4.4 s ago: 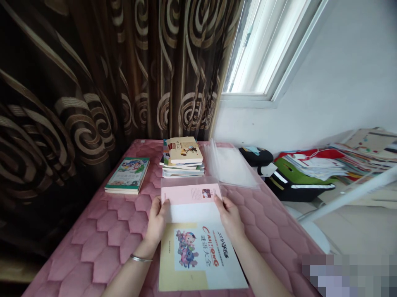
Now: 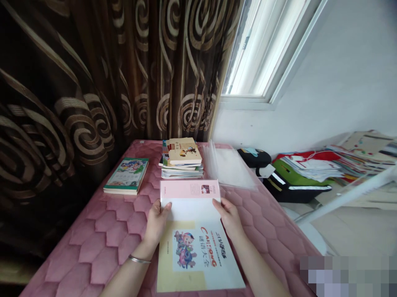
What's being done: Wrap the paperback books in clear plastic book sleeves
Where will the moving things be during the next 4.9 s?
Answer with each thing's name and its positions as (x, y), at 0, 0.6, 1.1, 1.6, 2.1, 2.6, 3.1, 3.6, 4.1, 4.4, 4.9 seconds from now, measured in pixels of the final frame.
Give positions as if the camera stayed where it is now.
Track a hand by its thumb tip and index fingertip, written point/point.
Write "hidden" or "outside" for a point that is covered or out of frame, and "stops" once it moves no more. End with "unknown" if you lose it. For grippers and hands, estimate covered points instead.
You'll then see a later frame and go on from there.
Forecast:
left hand: (172, 203)/(170, 200) (172, 202)/(170, 200) (171, 202)/(170, 199) (172, 201)/(170, 199) (171, 201)/(169, 201) (170, 204)/(165, 200) (166, 207)/(165, 199) (179, 221)/(190, 209) (192, 203)/(190, 191) (188, 200)/(185, 188) (187, 204)/(187, 190)
right hand: (213, 200)/(209, 202) (212, 200)/(210, 206) (213, 200)/(216, 209) (212, 200)/(210, 207) (211, 199)/(210, 205) (209, 198)/(211, 206) (208, 199)/(207, 196) (207, 203)/(204, 197) (206, 202)/(203, 198) (208, 203)/(204, 195) (177, 194)/(182, 186)

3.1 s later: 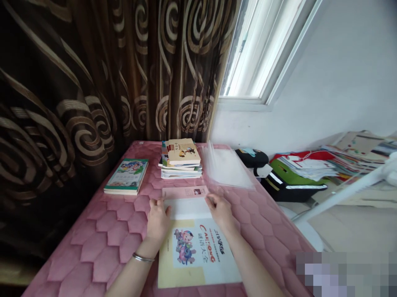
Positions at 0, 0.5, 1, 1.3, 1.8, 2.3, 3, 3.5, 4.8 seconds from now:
clear plastic book sleeve: (185, 194) (185, 193) (188, 193) (189, 191) (193, 191) (182, 192) (182, 192) (188, 193) (188, 192)
left hand: (166, 207)/(165, 199) (179, 220)/(189, 209) (192, 202)/(189, 190) (188, 200)/(184, 188) (186, 204)/(186, 190) (168, 197)/(166, 188) (186, 218)/(184, 207) stops
right hand: (207, 198)/(206, 196) (206, 202)/(203, 197) (205, 202)/(202, 197) (207, 202)/(203, 195) (177, 194)/(181, 186) (193, 195)/(199, 186) (171, 196)/(178, 192) (160, 191)/(169, 190) (163, 191)/(166, 188)

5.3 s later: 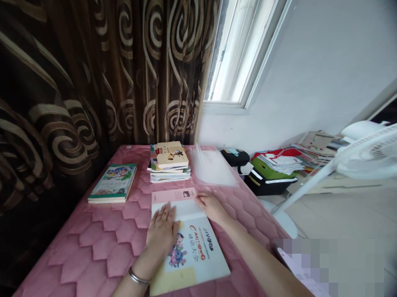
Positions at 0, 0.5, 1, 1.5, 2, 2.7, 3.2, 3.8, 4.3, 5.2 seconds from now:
left hand: (176, 222)/(174, 208) (176, 222)/(175, 208) (176, 222)/(174, 207) (176, 222)/(174, 208) (176, 222)/(175, 208) (179, 201)/(175, 193) (165, 202)/(162, 192) (158, 205)/(158, 193) (160, 203)/(158, 193) (164, 198)/(167, 192)
right hand: (195, 199)/(193, 201) (190, 186)/(197, 190) (192, 191)/(198, 192) (197, 199)/(200, 195) (195, 189)/(195, 188) (177, 205)/(174, 194) (174, 204)/(176, 192) (162, 204)/(165, 193) (190, 198)/(195, 190) (199, 212)/(198, 211)

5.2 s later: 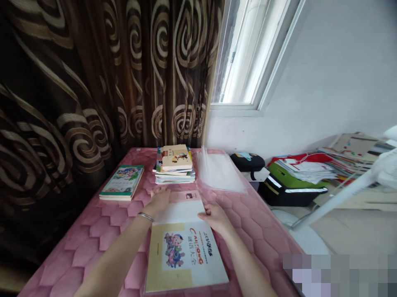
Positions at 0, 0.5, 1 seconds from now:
left hand: (167, 199)/(171, 193) (170, 200)/(168, 194) (164, 196)/(162, 191)
right hand: (200, 215)/(200, 214) (200, 217)/(200, 215) (201, 220)/(206, 221)

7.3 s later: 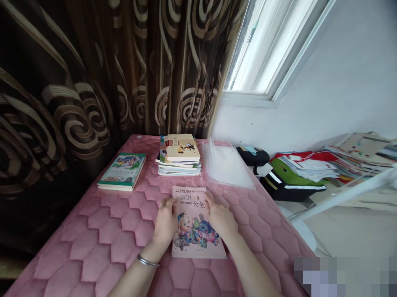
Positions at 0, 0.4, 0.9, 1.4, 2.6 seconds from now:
pink illustrated paperback book: (195, 222) (192, 220) (189, 215) (190, 219) (190, 220)
clear plastic book sleeve: (195, 222) (192, 220) (189, 215) (190, 219) (190, 220)
left hand: (172, 206)/(178, 200) (177, 205)/(179, 201) (174, 199)/(175, 198) (181, 219)/(191, 204) (187, 216)/(185, 201)

